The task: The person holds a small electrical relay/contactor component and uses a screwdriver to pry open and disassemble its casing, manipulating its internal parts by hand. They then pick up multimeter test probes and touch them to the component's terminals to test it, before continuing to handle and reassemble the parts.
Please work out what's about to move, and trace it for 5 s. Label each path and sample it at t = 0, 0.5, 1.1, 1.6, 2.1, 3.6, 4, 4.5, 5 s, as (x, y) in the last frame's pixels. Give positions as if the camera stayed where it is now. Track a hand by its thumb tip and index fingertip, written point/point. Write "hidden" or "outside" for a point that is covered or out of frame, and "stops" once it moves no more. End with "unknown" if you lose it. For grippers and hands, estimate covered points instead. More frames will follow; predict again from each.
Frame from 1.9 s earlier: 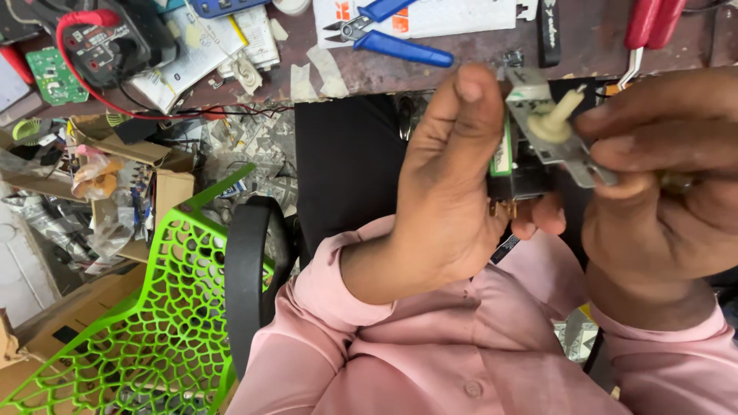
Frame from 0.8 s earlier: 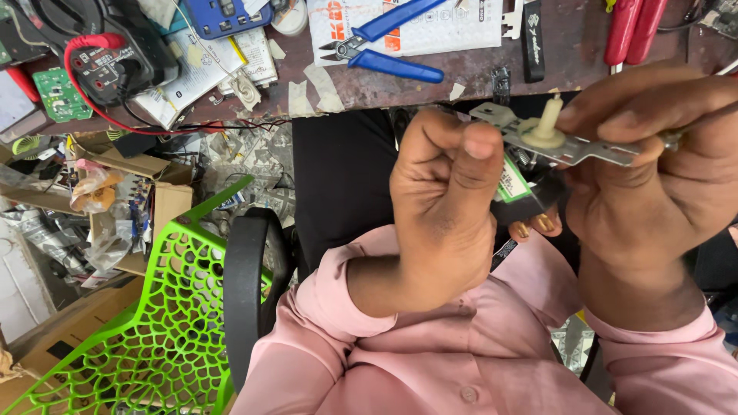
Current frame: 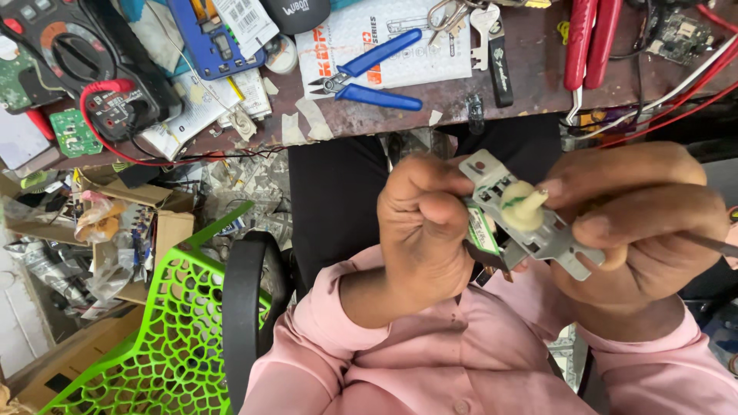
small relay body with green label and black base: (491, 233) (495, 243) (417, 263) (380, 258) (382, 240) (316, 206) (345, 216) (351, 223) (351, 227)
metal mounting plate with cream plastic shaft: (526, 213) (523, 206) (469, 225) (454, 233) (540, 152) (404, 73) stops
thin hooked metal pin: hidden hidden hidden hidden (414, 232) (335, 194) (369, 202) (365, 227) (375, 233)
screwdriver with translucent yellow handle: (680, 235) (684, 233) (527, 268) (482, 311) (553, 241) (405, 138) (435, 179) (447, 247) (455, 250)
left hand: (431, 217)/(463, 200) (443, 224)/(461, 211) (360, 218)/(413, 218) (346, 218)/(385, 220) (354, 190)/(399, 195) (293, 159)/(327, 181) (327, 175)/(355, 191) (335, 180)/(359, 198) (334, 186)/(360, 201)
right hand: (563, 258)/(597, 220) (587, 262)/(600, 224) (460, 289)/(473, 283) (413, 300)/(433, 281) (504, 209)/(540, 188) (343, 147)/(357, 112) (379, 194)/(385, 169) (376, 226)/(387, 210) (384, 228)/(398, 214)

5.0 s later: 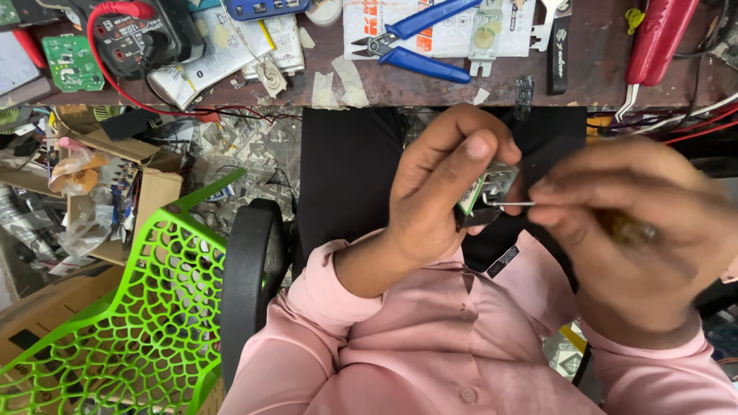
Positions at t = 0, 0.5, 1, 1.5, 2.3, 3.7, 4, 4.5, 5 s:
small relay body with green label and black base: (485, 194) (469, 197) (468, 202) (466, 197) (461, 209) (455, 213) (462, 211) (478, 211) (491, 213)
thin hooked metal pin: (512, 204) (475, 221) (472, 228) (515, 237) (478, 241) (470, 238) (484, 230) (500, 228) (515, 222)
screwdriver with translucent yellow handle: (640, 234) (540, 312) (522, 315) (567, 332) (525, 334) (502, 313) (513, 293) (540, 287) (577, 271)
left hand: (477, 141)/(498, 165) (451, 139)/(480, 170) (453, 152)/(474, 178) (449, 131)/(476, 175) (432, 144)/(463, 179) (420, 148)/(465, 186) (424, 154)/(467, 184) (441, 162)/(478, 186) (455, 171)/(493, 192)
right hand: (525, 199)/(552, 185) (485, 245)/(496, 231) (464, 252)/(489, 244) (498, 269)/(536, 265) (474, 256)/(499, 260) (462, 255)/(477, 252) (470, 250)/(503, 260) (493, 237)/(533, 250) (519, 232)/(563, 233)

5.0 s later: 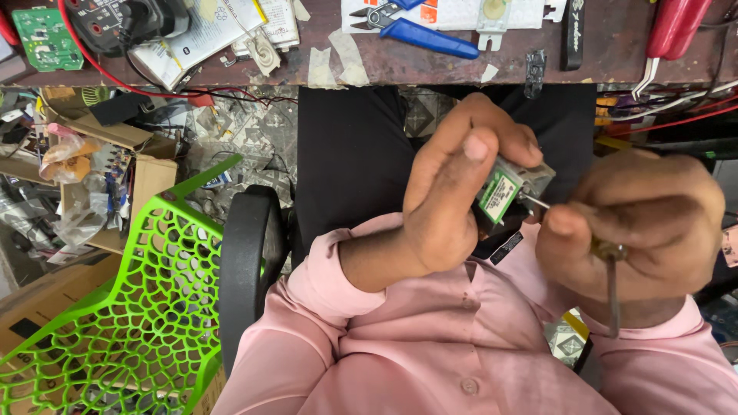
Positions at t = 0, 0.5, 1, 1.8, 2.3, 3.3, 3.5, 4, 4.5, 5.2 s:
small relay body with green label and black base: (513, 191) (518, 177) (516, 176) (462, 164) (451, 163) (440, 109) (448, 117) (499, 150) (524, 174) (524, 166)
thin hooked metal pin: (539, 203) (538, 191) (514, 205) (479, 193) (466, 197) (520, 32) (517, 31) hidden hidden hidden
screwdriver with translucent yellow handle: (611, 258) (621, 246) (563, 285) (543, 255) (521, 266) (553, 44) (553, 43) (648, 153) (636, 192) (623, 180)
left hand: (473, 142)/(514, 168) (483, 108)/(521, 147) (491, 105)/(519, 144) (437, 131)/(458, 138) (415, 118)/(453, 137) (396, 63)/(434, 83) (405, 65)/(444, 88) (474, 101)/(495, 111) (501, 135)/(510, 138) (498, 127)/(511, 137)
right hand: (543, 214)/(595, 215) (539, 201)/(585, 195) (499, 229)/(524, 217) (474, 215)/(505, 197) (467, 217)/(480, 207) (525, 22)/outside (526, 24)/outside (561, 162)/(587, 68) (537, 177)/(559, 114) (530, 160)/(554, 118)

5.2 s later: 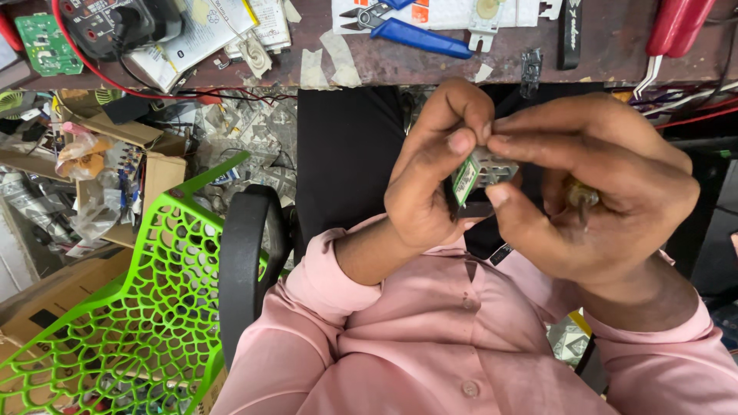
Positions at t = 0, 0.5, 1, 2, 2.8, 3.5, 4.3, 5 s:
small relay body with green label and black base: (483, 180) (492, 171) (499, 171) (489, 186) (478, 240) (460, 272) (462, 267) (454, 211)
screwdriver with translucent yellow handle: (583, 198) (593, 178) (603, 190) (576, 223) (560, 285) (527, 316) (534, 314) (545, 249)
left hand: (455, 138)/(473, 147) (469, 128)/(488, 131) (466, 125)/(483, 127) (471, 144)/(482, 149) (461, 231)/(467, 204) (430, 277)/(440, 253) (445, 288)/(440, 256) (424, 190)/(435, 184)
right hand: (489, 174)/(510, 130) (512, 157)/(526, 128) (512, 174)/(528, 125) (497, 175)/(518, 145) (483, 262)/(498, 215) (466, 302)/(479, 265) (474, 300)/(474, 262) (469, 223)/(483, 169)

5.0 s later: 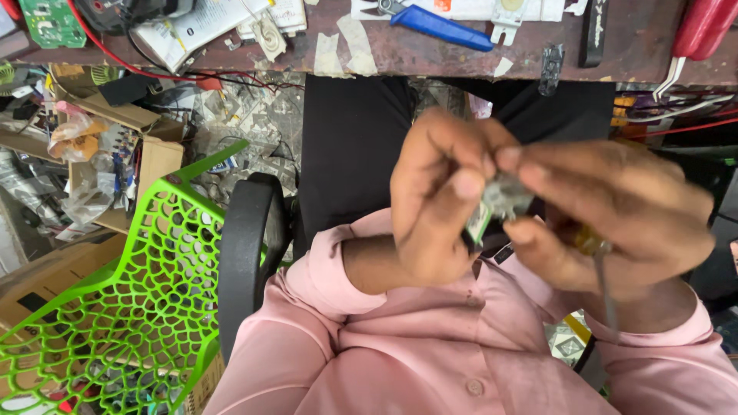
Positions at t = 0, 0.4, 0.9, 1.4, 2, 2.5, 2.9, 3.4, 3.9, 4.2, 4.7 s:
small relay body with green label and black base: (496, 207) (499, 191) (509, 208) (505, 208) (510, 157) (507, 152) (496, 147) (536, 152) (567, 146) (572, 144) (572, 155)
screwdriver with translucent yellow handle: (596, 250) (639, 218) (664, 241) (650, 240) (621, 180) (607, 173) (573, 179) (622, 182) (673, 159) (701, 156) (682, 225)
left hand: (466, 184)/(474, 179) (468, 141)/(484, 159) (485, 170)/(496, 173) (479, 174)/(494, 174) (480, 134)/(455, 145) (477, 149)/(432, 167) (464, 149)/(420, 171) (488, 172)/(459, 100) (556, 205)/(538, 122) (585, 214)/(555, 164) (545, 178)/(560, 167)
right hand: (513, 221)/(530, 165) (568, 174)/(549, 137) (583, 196)/(569, 160) (564, 198)/(560, 165) (545, 174)/(569, 92) (549, 152)/(538, 119) (481, 189)/(513, 99) (555, 189)/(550, 106) (628, 164)/(604, 94) (645, 149)/(618, 89) (568, 199)/(618, 111)

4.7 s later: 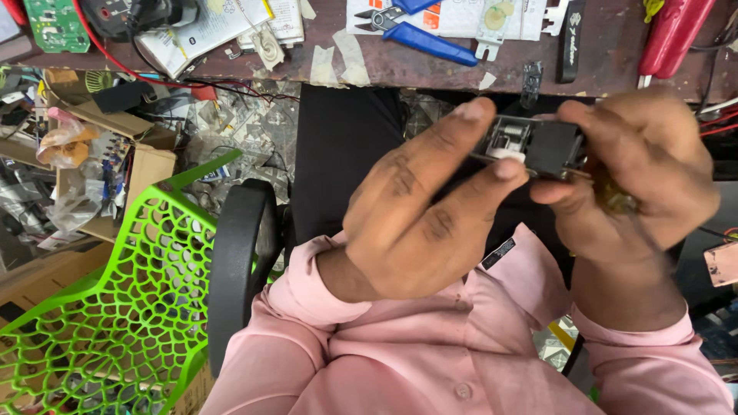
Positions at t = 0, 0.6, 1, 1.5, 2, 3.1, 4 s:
small relay body with green label and black base: (530, 145) (532, 155) (521, 173) (525, 191) (537, 189) (551, 226) (543, 238)
screwdriver with translucent yellow handle: (626, 207) (597, 256) (582, 269) (627, 256) (628, 283) (626, 322) (619, 340)
left hand: (506, 163)/(514, 149) (491, 173)/(500, 168) (485, 171)/(483, 166) (502, 209)/(487, 202) (495, 218)/(506, 203) (516, 257)/(520, 246) (511, 260)/(512, 257)
right hand: (531, 186)/(573, 110) (523, 193)/(582, 137) (510, 211)/(562, 153) (531, 216)/(568, 152) (539, 224)/(601, 159) (549, 243)/(593, 200) (550, 236)/(587, 196)

